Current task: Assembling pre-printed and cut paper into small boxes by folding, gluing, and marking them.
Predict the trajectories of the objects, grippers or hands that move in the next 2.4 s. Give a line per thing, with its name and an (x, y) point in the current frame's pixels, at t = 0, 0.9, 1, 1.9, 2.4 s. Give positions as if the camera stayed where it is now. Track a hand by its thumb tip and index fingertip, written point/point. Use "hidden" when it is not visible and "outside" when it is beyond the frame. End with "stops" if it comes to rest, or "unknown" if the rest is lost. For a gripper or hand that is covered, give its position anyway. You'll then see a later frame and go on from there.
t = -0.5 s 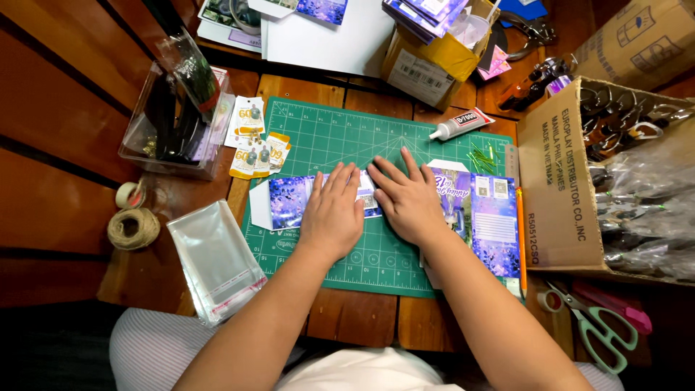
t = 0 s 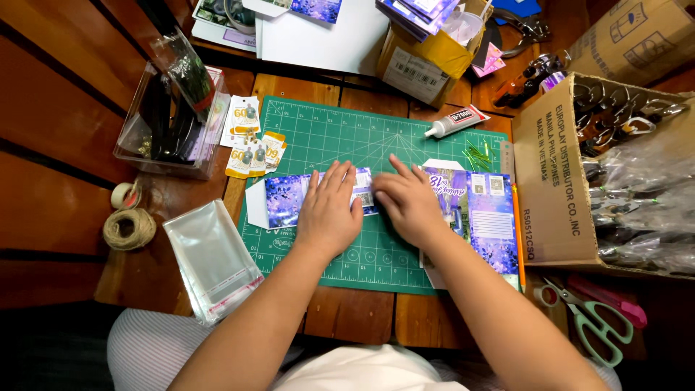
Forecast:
left hand: (358, 203)/(353, 170) (352, 197)/(352, 162) (352, 197)/(353, 165) (344, 190)/(350, 160) (345, 192)/(349, 160)
right hand: (376, 195)/(372, 192) (368, 200)/(353, 183) (374, 214)/(355, 197) (371, 220)/(361, 211) (366, 217)/(350, 199)

